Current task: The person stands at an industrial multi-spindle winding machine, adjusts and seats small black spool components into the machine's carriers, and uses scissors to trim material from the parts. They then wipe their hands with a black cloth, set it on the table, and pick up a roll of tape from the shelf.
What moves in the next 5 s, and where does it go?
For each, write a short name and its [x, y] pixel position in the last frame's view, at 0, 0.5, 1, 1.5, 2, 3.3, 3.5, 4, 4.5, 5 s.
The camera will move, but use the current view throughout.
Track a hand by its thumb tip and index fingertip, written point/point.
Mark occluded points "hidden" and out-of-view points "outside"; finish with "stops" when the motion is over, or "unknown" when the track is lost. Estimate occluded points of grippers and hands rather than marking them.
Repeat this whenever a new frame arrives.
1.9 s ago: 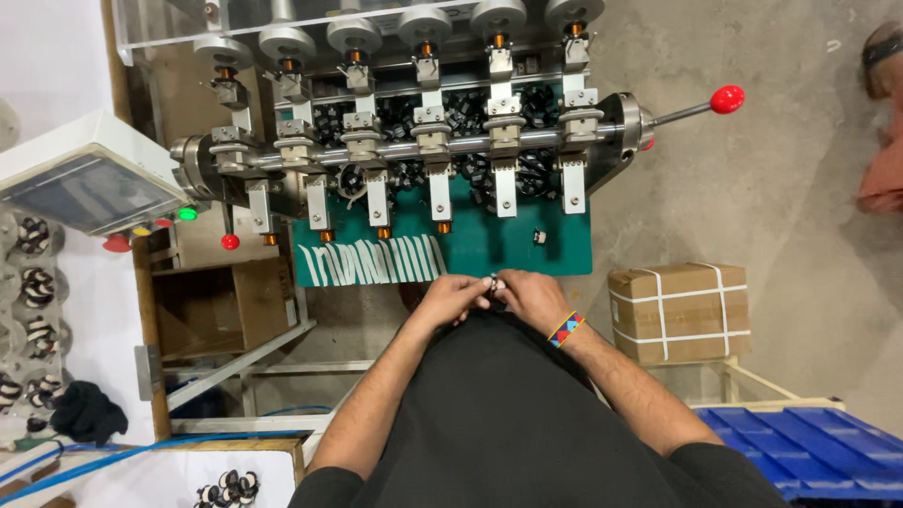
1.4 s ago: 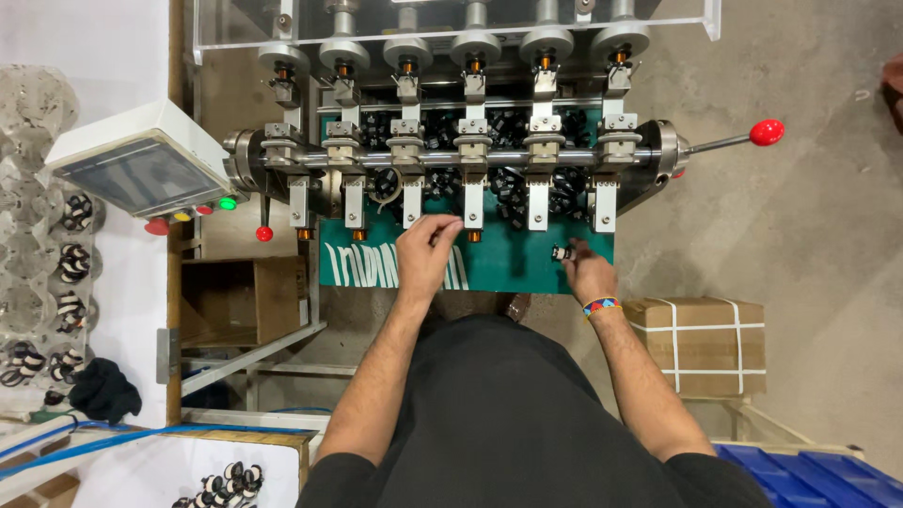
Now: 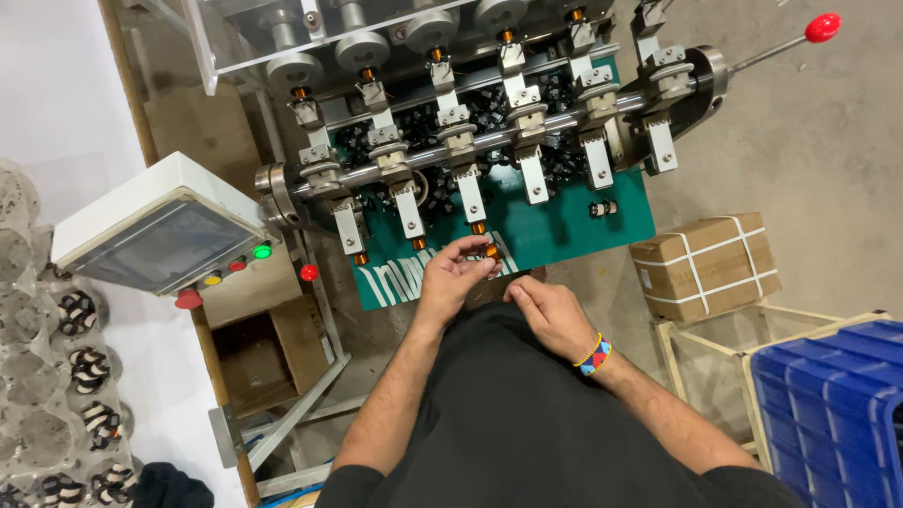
black spool with copper coil: [488, 253] [508, 245] [454, 283] [462, 274] [495, 274] [540, 262] [541, 271] [570, 221] stops
black spool with copper coil: [478, 227] [478, 227] [478, 227] [478, 227] [478, 227] [478, 227] [478, 227] [478, 227] [475, 230] [487, 292]
white tape strip: [493, 254] [493, 254] [493, 254] [485, 288] [504, 287] [534, 263] [536, 272] hidden hidden hidden
left hand: [490, 265]/[488, 240] [505, 257]/[497, 233] [458, 297]/[440, 279] [470, 286]/[451, 260] [498, 288]/[499, 265] [526, 274]/[507, 234] [528, 270]/[513, 251] [441, 203]/[441, 201] [474, 234]/[480, 236] [489, 304]/[496, 275]
right hand: [517, 288]/[514, 293] [508, 284]/[508, 293] [488, 239]/[479, 220] [491, 287]/[485, 275] [508, 296]/[510, 260] [543, 279]/[533, 253] [542, 278]/[532, 256] [553, 223]/[550, 204] [458, 218]/[445, 230] [495, 267]/[502, 303]

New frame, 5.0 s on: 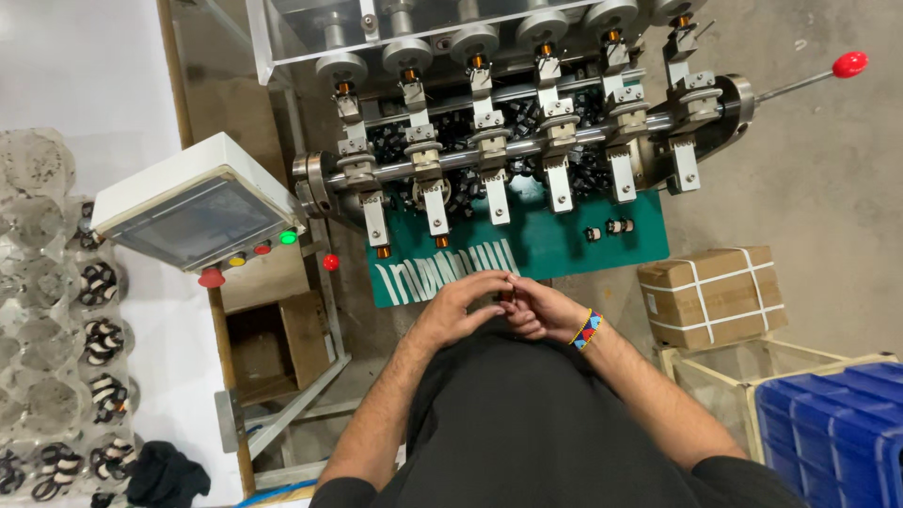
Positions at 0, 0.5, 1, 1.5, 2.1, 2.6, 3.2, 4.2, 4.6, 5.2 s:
black spool with copper coil: [506, 294] [502, 256] [533, 248] [472, 288] [473, 283] [494, 272] [517, 282] [550, 265] [558, 254] [571, 236]
white tape strip: [506, 254] [506, 254] [506, 254] [506, 254] [493, 308] [505, 289] [516, 282] hidden hidden hidden
left hand: [502, 309]/[512, 281] [503, 271]/[501, 245] [522, 262]/[518, 236] [469, 303]/[453, 282] [479, 295]/[465, 266] [496, 288]/[495, 262] [507, 297]/[514, 265] [486, 257]/[469, 259] [420, 230]/[419, 228] [447, 267]/[443, 250]
right hand: [509, 274]/[514, 310] [530, 281]/[519, 300] [527, 280]/[531, 284] [494, 255]/[491, 232] [496, 302]/[493, 285] [516, 311]/[511, 313] [529, 267]/[516, 253] [542, 267]/[542, 260] [534, 254]/[539, 230] [446, 239]/[439, 264]

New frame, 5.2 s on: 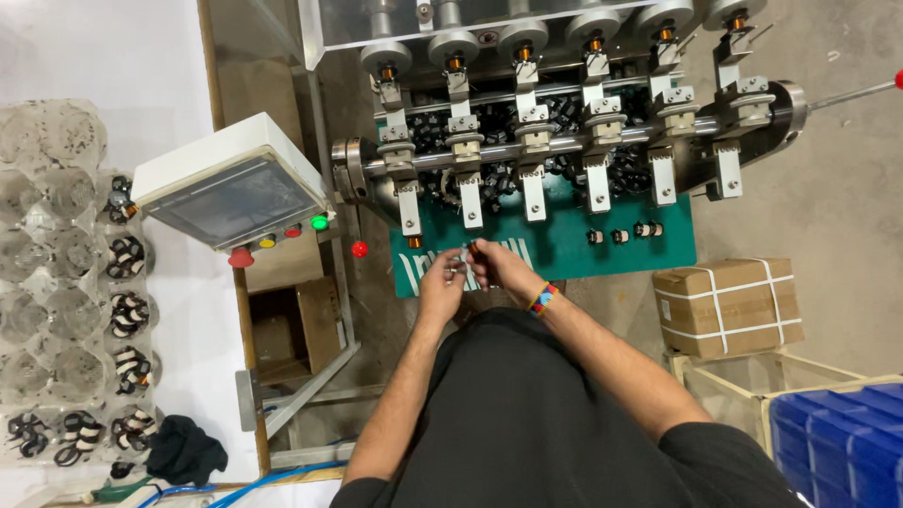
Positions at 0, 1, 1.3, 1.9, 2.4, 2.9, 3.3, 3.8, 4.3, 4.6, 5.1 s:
black spool with copper coil: [471, 250] [558, 259] [563, 243] [480, 279] [512, 270] [518, 270] [546, 276] [579, 275] [555, 283] [572, 257] [603, 221]
white tape strip: [525, 253] [525, 253] [525, 253] [525, 253] [517, 292] [525, 285] [532, 277] [567, 277] hidden hidden hidden
left hand: [469, 260]/[466, 243] [532, 274]/[530, 250] [540, 260]/[532, 236] [477, 294]/[466, 270] [508, 286]/[506, 241] [517, 285]/[518, 260] [516, 279]/[529, 269] [562, 290]/[561, 255] [550, 277]/[545, 275] [438, 226]/[422, 222] [374, 240]/[377, 238]
right hand: [472, 232]/[463, 257] [558, 256]/[558, 258] [543, 288]/[542, 294] [500, 241]/[497, 229] [521, 282]/[519, 261] [530, 307]/[528, 310] [550, 270]/[551, 262] [572, 266]/[573, 262] [564, 291]/[550, 267] [562, 257]/[563, 249] [519, 249]/[525, 225]

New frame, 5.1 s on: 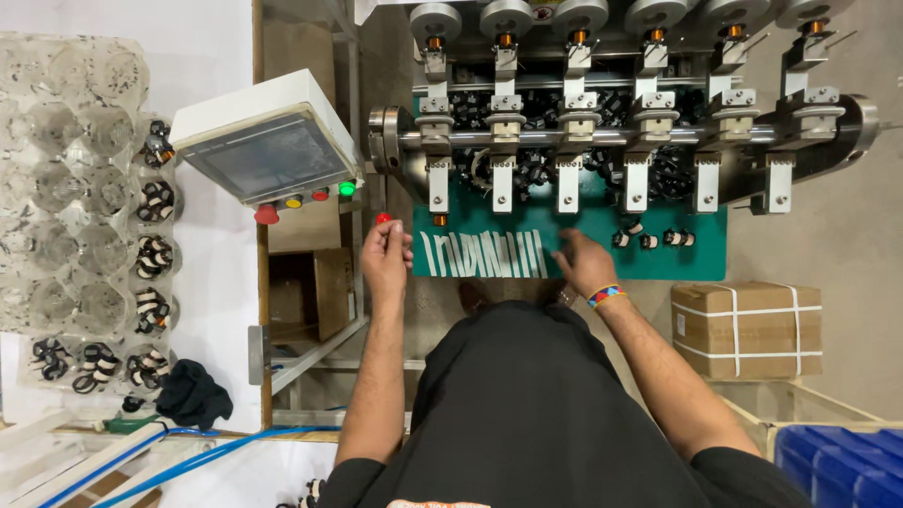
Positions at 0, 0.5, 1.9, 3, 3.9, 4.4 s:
black spool with copper coil: [439, 219] [448, 239] [522, 254] [543, 268] [559, 271] [614, 278]
white tape strip: [540, 254] [540, 254] [540, 254] [546, 289] [557, 269] [600, 280]
left hand: [400, 215]/[403, 214] [432, 250]/[423, 232] [515, 264]/[502, 244] [539, 280]/[546, 256] [545, 288]/[555, 242] [595, 276]/[593, 277]
right hand: [544, 243]/[554, 219] [443, 214]/[437, 240] [538, 280]/[539, 255] [549, 291]/[554, 272] [572, 270]/[565, 261] [615, 293]/[613, 271]

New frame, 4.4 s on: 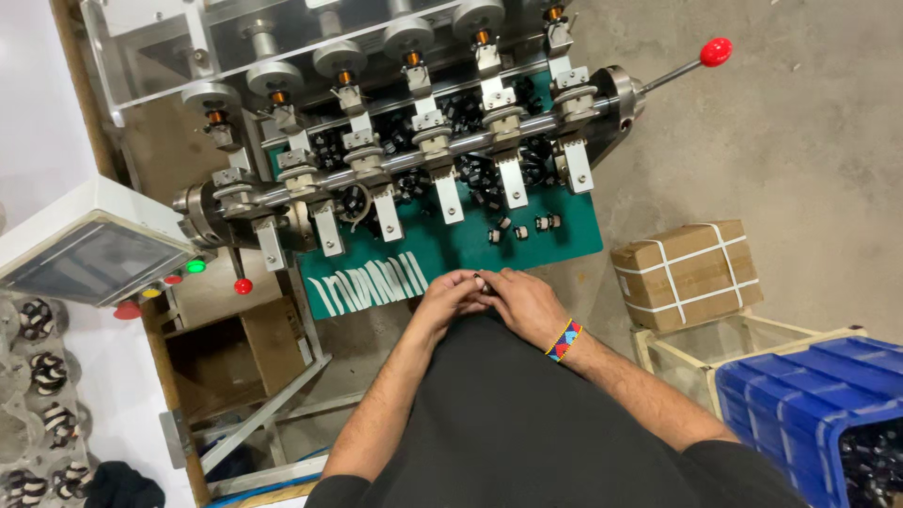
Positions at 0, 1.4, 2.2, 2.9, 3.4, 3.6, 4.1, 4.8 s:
black spool with copper coil: [480, 282] [542, 241] stops
empty black spool: hidden hidden hidden hidden [509, 233] [553, 221] [568, 206] [571, 202]
empty black spool: hidden hidden hidden [461, 280] [465, 269] [473, 270] [470, 286] [485, 268]
left hand: [483, 278]/[488, 277] [506, 231]/[505, 188] [508, 229]/[514, 204] [470, 239]/[494, 258] [476, 244]/[489, 236] [486, 246]/[492, 228] [481, 268]/[478, 252] [503, 263]/[505, 235]
right hand: [490, 294]/[484, 273] [565, 377]/[572, 371] [549, 388]/[556, 380] [462, 243]/[462, 226] [506, 244]/[504, 229] [543, 226]/[534, 221] [559, 196]/[539, 204] [498, 249]/[495, 239]

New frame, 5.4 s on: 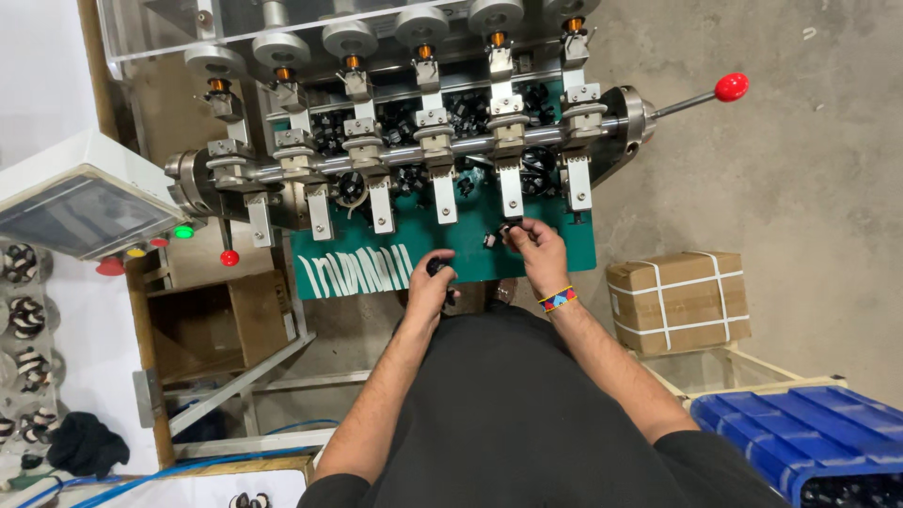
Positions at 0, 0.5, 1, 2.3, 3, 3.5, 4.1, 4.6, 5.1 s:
empty black spool: hidden [467, 256] [462, 232] [473, 228] stops
empty black spool: hidden hidden hidden hidden [386, 272] [371, 263] [375, 244] stops
empty black spool: [443, 278] [452, 265] [426, 273] [392, 299] [377, 280] [361, 279] [343, 278] [326, 261] [327, 248]
left hand: [456, 265]/[456, 245] [474, 262]/[474, 240] [440, 258]/[436, 252] [403, 283]/[407, 264] [394, 284]/[390, 265] [371, 271]/[370, 249] [357, 281]/[351, 257] [313, 273]/[309, 265] [307, 276]/[313, 273]
right hand: [506, 211]/[501, 210] [473, 249]/[456, 247] [459, 226]/[457, 219] [419, 227]/[423, 217] [396, 252]/[390, 248] [365, 256]/[365, 248] [354, 257]/[347, 265] [325, 259]/[323, 258] [323, 240]/[321, 245]

